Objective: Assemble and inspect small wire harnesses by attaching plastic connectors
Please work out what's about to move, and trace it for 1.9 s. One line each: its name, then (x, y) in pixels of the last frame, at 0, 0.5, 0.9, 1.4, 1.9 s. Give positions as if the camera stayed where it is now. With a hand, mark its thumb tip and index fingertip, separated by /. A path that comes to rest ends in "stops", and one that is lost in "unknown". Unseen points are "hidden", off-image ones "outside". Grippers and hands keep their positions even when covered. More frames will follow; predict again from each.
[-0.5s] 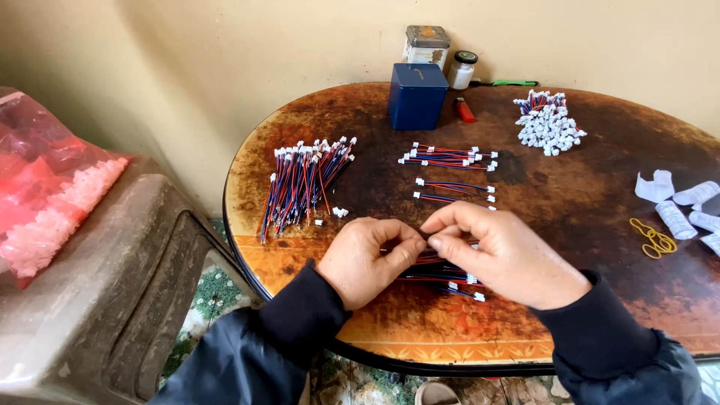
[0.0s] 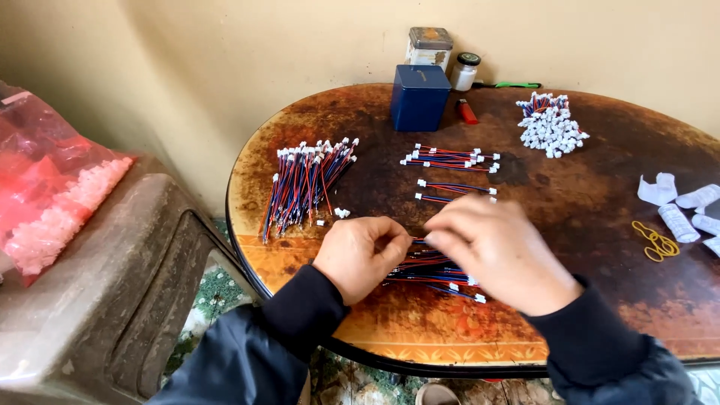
left hand: (405, 239)/(403, 248) (409, 236)/(412, 235) (408, 229)/(413, 233) (406, 225)/(409, 226) (403, 230)/(410, 231)
right hand: (429, 236)/(433, 231) (432, 235)/(427, 245) (428, 228)/(425, 244) (427, 227)/(422, 220) (428, 233)/(429, 235)

